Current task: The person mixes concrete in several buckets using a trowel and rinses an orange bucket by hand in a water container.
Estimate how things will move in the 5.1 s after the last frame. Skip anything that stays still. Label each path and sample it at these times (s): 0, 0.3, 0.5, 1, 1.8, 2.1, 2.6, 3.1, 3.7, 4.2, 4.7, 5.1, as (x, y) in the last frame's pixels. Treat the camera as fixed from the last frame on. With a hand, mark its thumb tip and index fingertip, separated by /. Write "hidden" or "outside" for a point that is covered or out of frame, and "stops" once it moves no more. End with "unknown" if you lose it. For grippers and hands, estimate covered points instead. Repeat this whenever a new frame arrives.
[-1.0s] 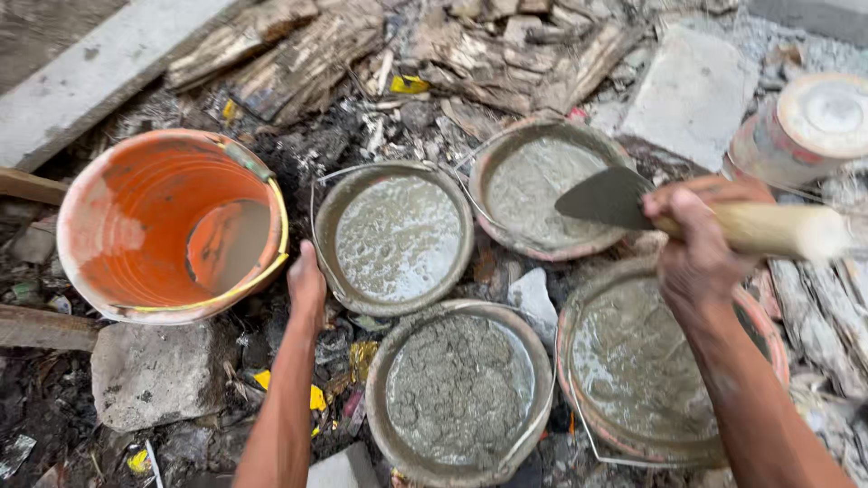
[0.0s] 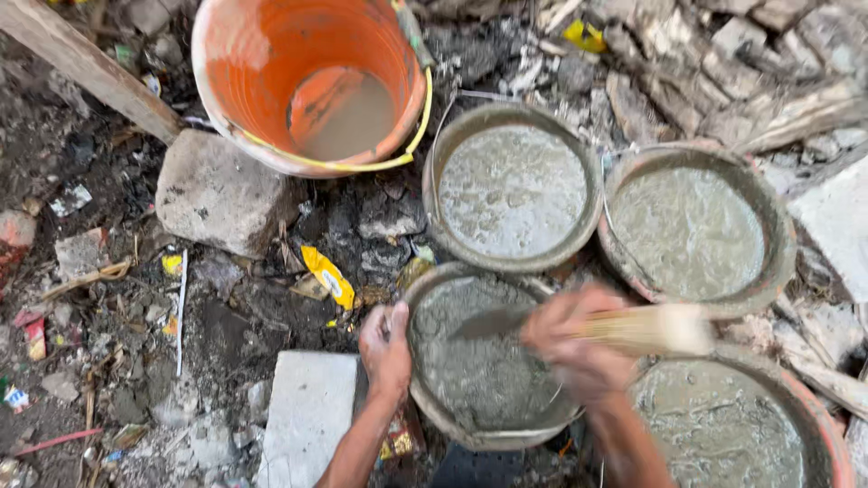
wooden-handled trowel: (583, 327) (615, 357) (540, 360) (591, 354) (520, 387) (553, 382) (529, 427) (494, 425) (487, 439) (505, 345) (500, 397) (521, 393)
left hand: (401, 305)/(404, 320) (403, 326)/(406, 339) (402, 328)/(405, 340) (397, 327)/(401, 340) (396, 339)/(399, 347) (394, 334)/(398, 332) (390, 346)/(403, 350) (388, 349)/(403, 359) (386, 351)/(404, 366) (392, 350)/(408, 368) (390, 355)/(405, 367) (381, 345)/(394, 363)
right hand: (585, 353)/(585, 347) (632, 399)/(626, 374) (532, 375)/(536, 362) (581, 378)/(582, 362) (515, 388)/(528, 375) (571, 389)/(578, 377) (628, 461)/(634, 437) (509, 419)/(512, 394) (558, 440)/(549, 415) (521, 340)/(528, 313) (510, 391)/(515, 378) (514, 392)/(526, 381)

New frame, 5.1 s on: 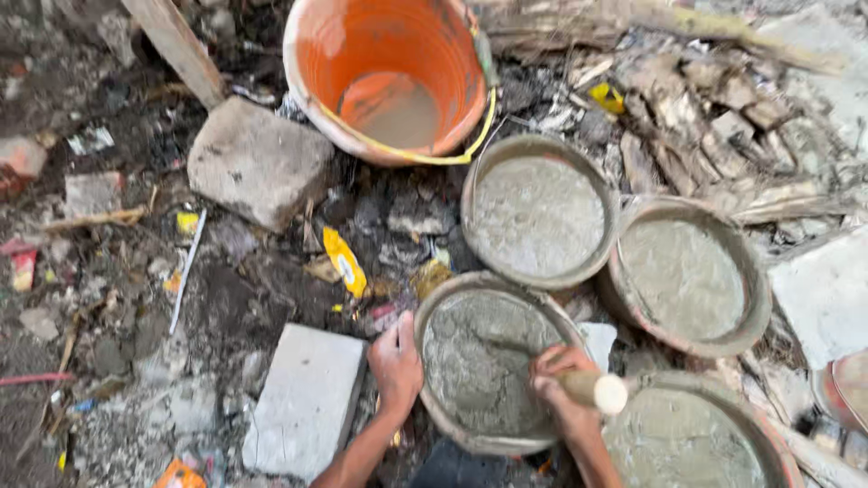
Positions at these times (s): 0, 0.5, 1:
left hand: (407, 316)/(412, 336) (418, 233)/(419, 227) (417, 96)/(416, 99)
right hand: (531, 383)/(543, 375) (739, 429)/(746, 431) (769, 384)/(773, 409)

